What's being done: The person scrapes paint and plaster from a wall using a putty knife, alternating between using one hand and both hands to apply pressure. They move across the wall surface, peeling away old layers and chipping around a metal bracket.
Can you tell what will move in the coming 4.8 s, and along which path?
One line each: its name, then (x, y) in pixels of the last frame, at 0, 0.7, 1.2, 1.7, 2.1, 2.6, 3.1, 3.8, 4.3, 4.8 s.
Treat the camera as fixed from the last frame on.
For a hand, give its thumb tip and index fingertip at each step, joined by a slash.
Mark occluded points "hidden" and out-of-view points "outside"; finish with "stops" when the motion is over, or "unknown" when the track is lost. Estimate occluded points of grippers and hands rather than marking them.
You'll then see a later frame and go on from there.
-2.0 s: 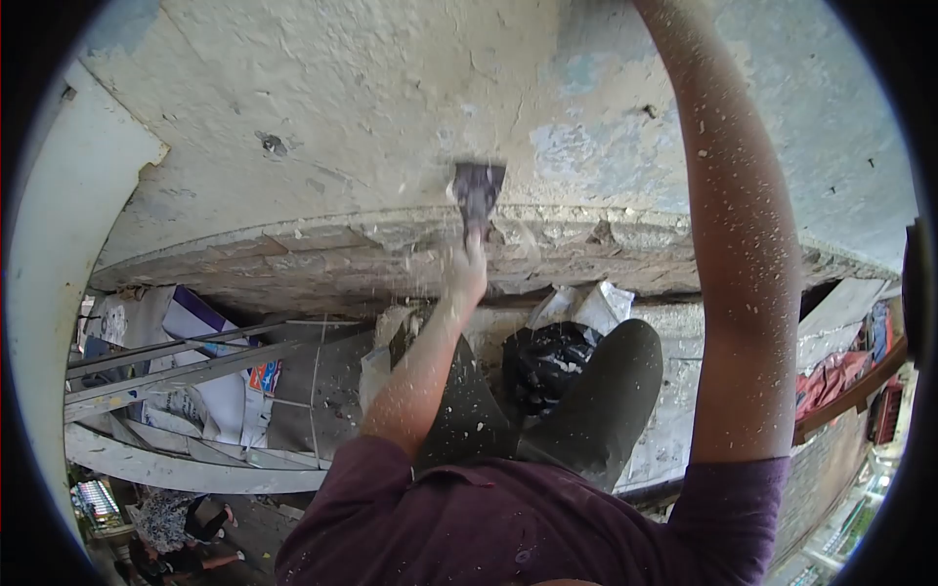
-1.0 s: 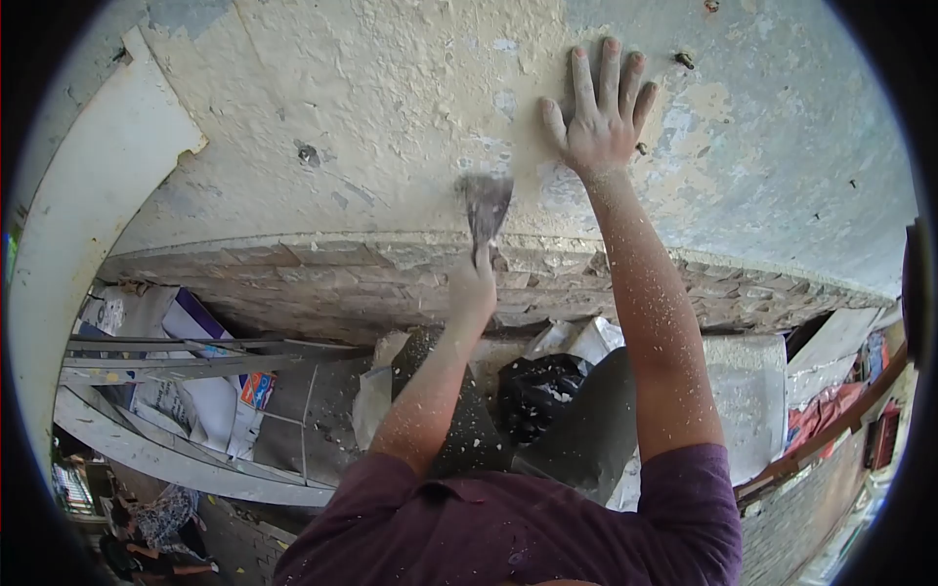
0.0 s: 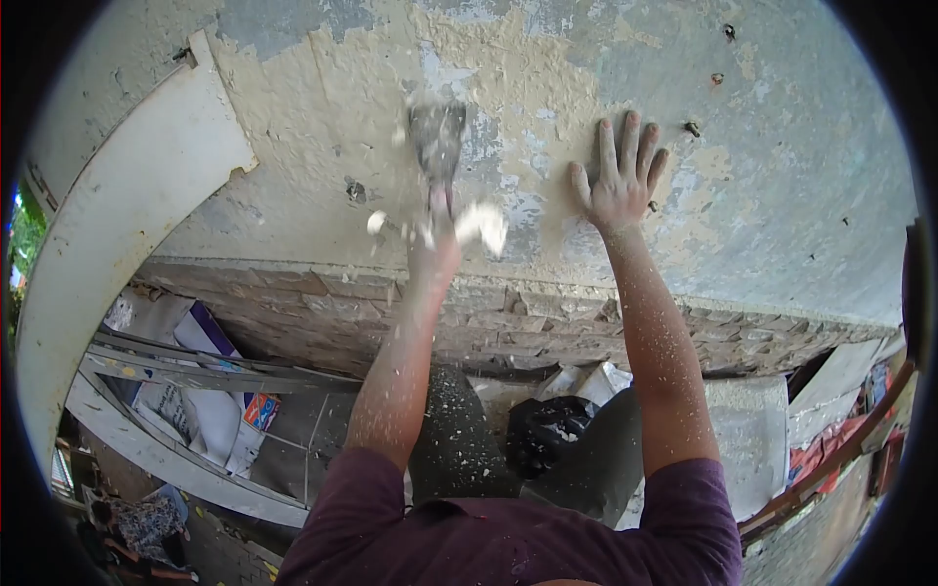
metal putty knife with dark red handle: (438, 170) (472, 116) (501, 145) (476, 103) (403, 98) (482, 84) (477, 246) (550, 291) (545, 282) (548, 247)
left hand: (457, 231)/(438, 210) (465, 163)/(461, 173) (505, 183)/(506, 216) (481, 168)/(467, 132) (422, 155)/(405, 136) (486, 156)/(472, 125) (481, 258)/(469, 282) (478, 96)/(446, 42) unknown

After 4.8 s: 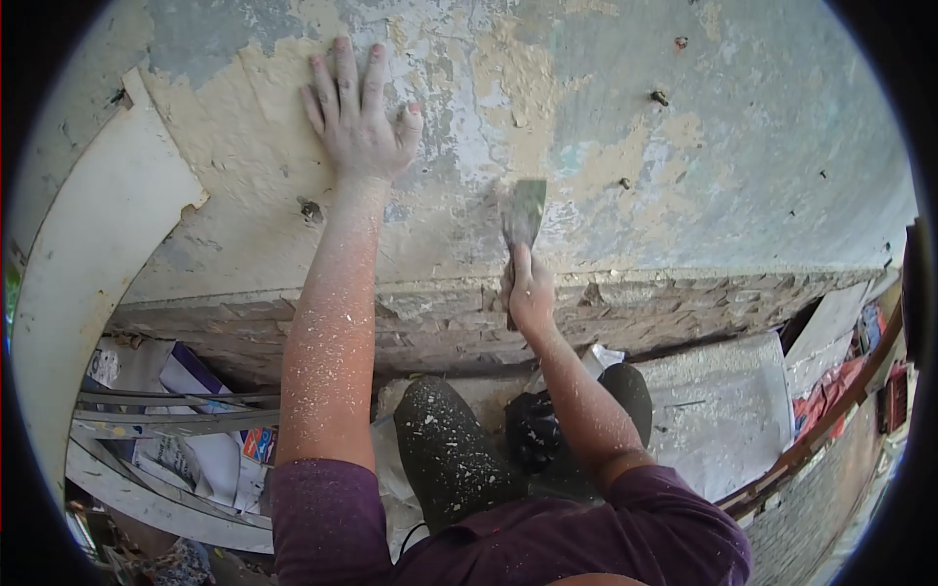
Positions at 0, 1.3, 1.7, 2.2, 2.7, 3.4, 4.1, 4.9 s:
metal putty knife with dark red handle: (519, 240) (507, 159) (529, 155) (564, 224) (534, 301) (668, 281) (628, 273) (568, 279)
left hand: (416, 98)/(381, 42) (408, 99)/(380, 45) (409, 109)/(386, 54) (415, 115)/(385, 58) stops
right hand: (517, 243)/(507, 271) (507, 157)/(496, 190) (528, 166)/(516, 205) (558, 241)/(550, 265) (536, 305)/(533, 321) (674, 278)/(678, 279) (614, 272)/(619, 279) (572, 281)/(583, 285)

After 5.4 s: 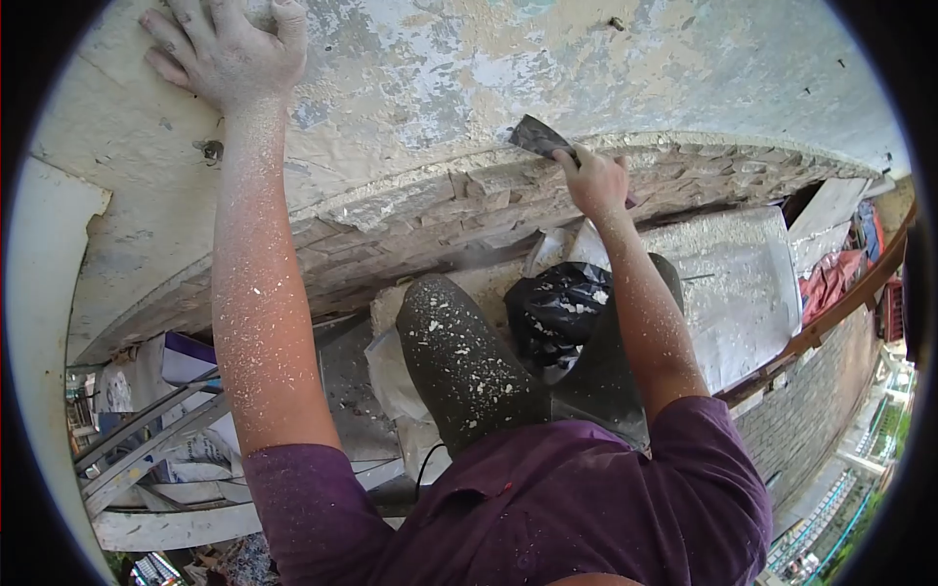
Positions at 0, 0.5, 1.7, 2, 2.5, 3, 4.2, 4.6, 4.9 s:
metal putty knife with dark red handle: (558, 149) (560, 156) (537, 154) (537, 153) (511, 153) (473, 163) (456, 149) (509, 118) (468, 131)
left hand: outside outside (275, 1)/outside (273, 4)/outside outside (272, 2)/outside (277, 2)/outside (282, 4)/outside (291, 10)/outside
right hand: (558, 151)/(574, 159) (553, 152)/(569, 155) (535, 149)/(556, 152) (522, 153)/(543, 153) (505, 162)/(528, 159) (463, 164)/(493, 169) (436, 151)/(465, 158) (468, 127)/(496, 146) (455, 135)/(474, 133)

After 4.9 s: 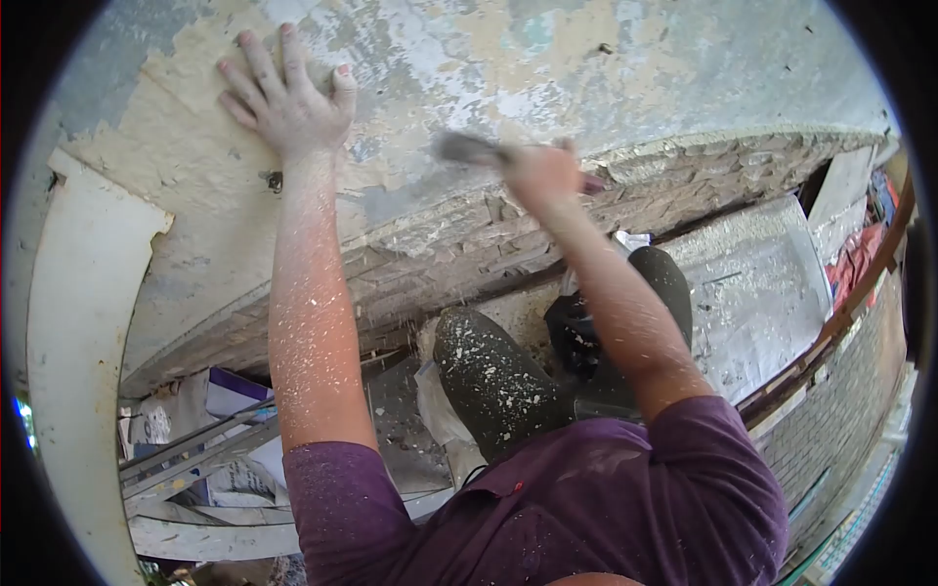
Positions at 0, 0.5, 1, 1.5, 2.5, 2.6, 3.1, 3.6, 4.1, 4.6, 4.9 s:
metal putty knife with dark red handle: (498, 157) (552, 122) (565, 104) (592, 71) (431, 120) (430, 133) (358, 205) (369, 161) (400, 116) (444, 50) outside
left hand: (348, 60)/(294, 20) (258, 25)/outside (264, 26)/outside (262, 37)/(205, 4) (230, 77)/(176, 40) (228, 77)/(174, 38) (225, 82)/(173, 41) (223, 77)/(169, 45) (227, 85)/(178, 44) (225, 83)/(155, 56) unknown
right hand: (488, 161)/(504, 159) (533, 127)/(555, 133) (551, 103)/(574, 112) (582, 69)/(617, 75) (412, 124)/(453, 114) (420, 141)/(458, 129) (355, 202)/(386, 198) (360, 158)/(389, 157) (379, 112)/(418, 129) (409, 55)/(454, 71) outside/(396, 24)

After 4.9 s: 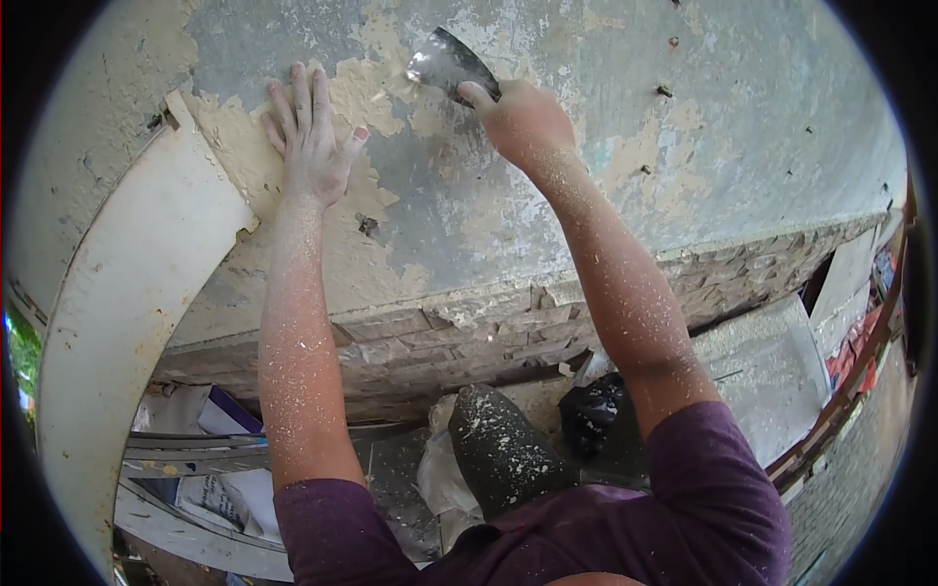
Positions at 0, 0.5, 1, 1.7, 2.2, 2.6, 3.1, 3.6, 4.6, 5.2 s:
metal putty knife with dark red handle: (475, 85) (477, 86) (483, 88) (453, 227) (409, 220) (435, 231) (442, 268) (378, 237) (290, 212) (318, 255)
right hand: (477, 95)/(510, 129) (477, 96)/(514, 121) (490, 93)/(489, 112) outside unknown

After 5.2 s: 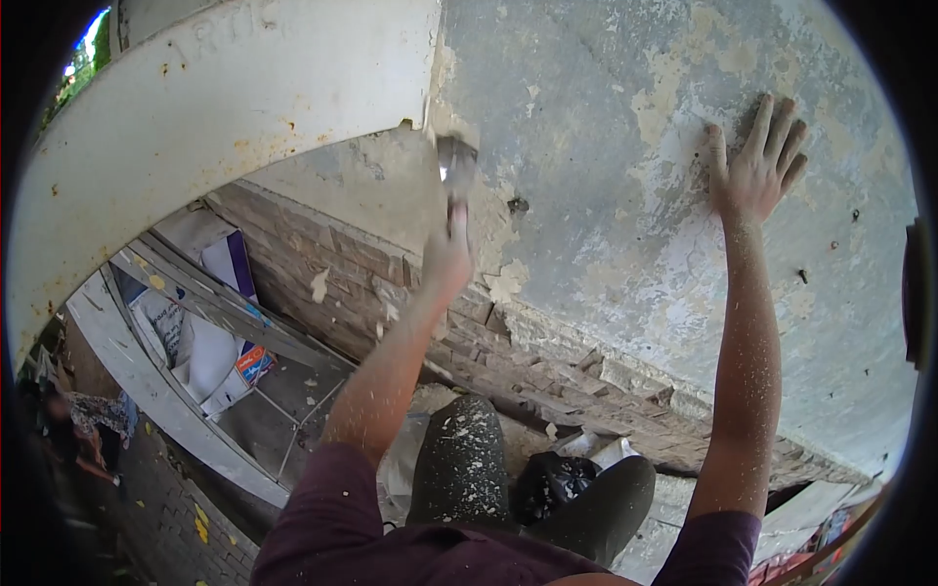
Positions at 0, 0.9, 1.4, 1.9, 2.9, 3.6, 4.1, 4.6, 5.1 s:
metal putty knife with dark red handle: (456, 196) (472, 153) (488, 92) (494, 78) (457, 228) (463, 307) (471, 264) (472, 203) (456, 223)
left hand: (462, 212)/(466, 222) (476, 144)/(486, 188) (482, 90)/(502, 138) (477, 63)/(509, 108) (461, 250)/(457, 258) (463, 311)/(454, 316) (472, 280)/(460, 296) (471, 223)/(464, 246) (465, 244)/(453, 254)

